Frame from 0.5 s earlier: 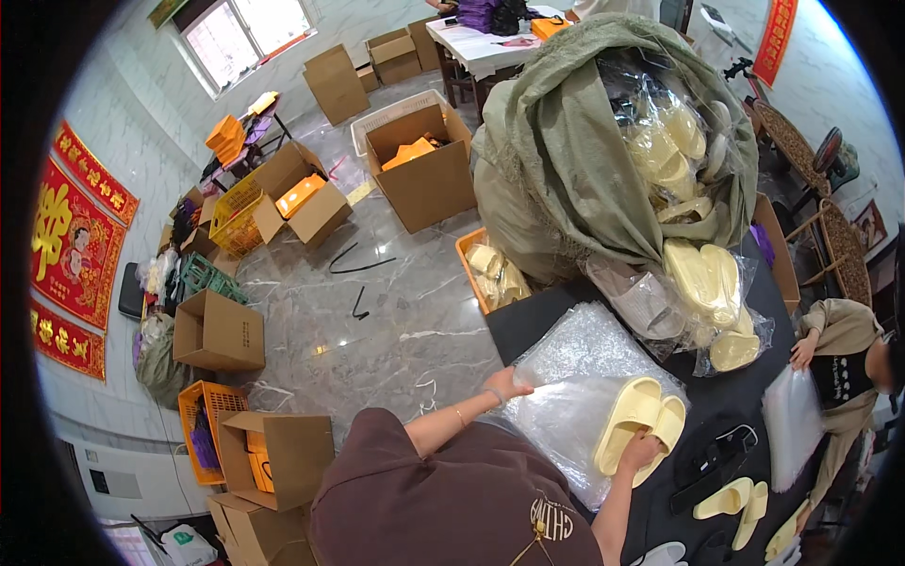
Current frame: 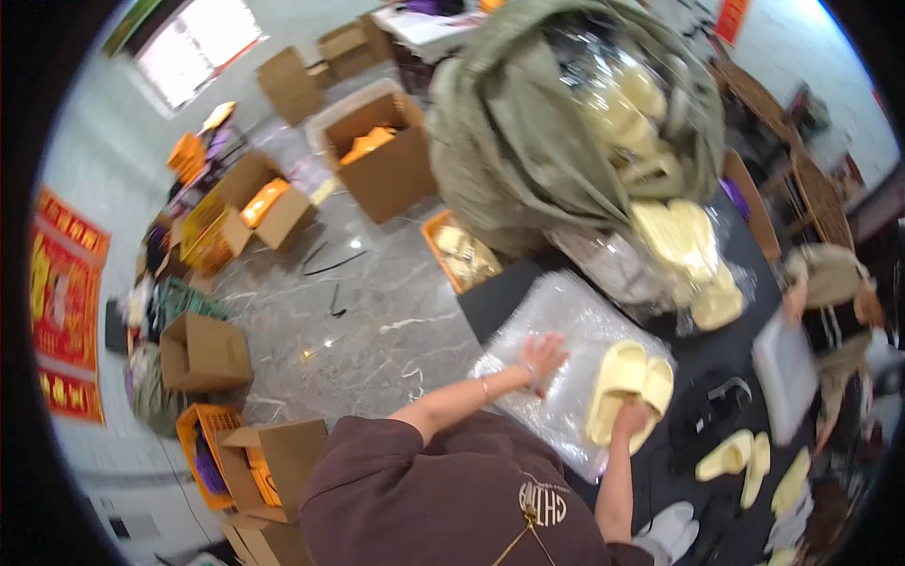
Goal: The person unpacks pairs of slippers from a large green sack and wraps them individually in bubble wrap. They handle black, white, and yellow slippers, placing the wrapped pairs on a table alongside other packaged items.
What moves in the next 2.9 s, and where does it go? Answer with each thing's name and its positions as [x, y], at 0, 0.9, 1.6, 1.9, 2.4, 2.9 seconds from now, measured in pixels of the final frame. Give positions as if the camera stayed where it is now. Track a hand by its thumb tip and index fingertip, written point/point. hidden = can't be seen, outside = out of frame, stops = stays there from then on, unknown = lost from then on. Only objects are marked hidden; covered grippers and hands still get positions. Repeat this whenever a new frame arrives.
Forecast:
pair of yellow slippers: [629, 395] [721, 496] [690, 558] [688, 565] stops
left hand: [540, 397]/[569, 349] [528, 397]/[556, 343] [529, 400]/[554, 344] [525, 394]/[554, 340] stops
right hand: [630, 396]/[637, 404] [719, 507]/[721, 506] [685, 554]/[692, 552] [636, 548]/[645, 546] [591, 541]/[594, 540] [661, 532]/[665, 532]

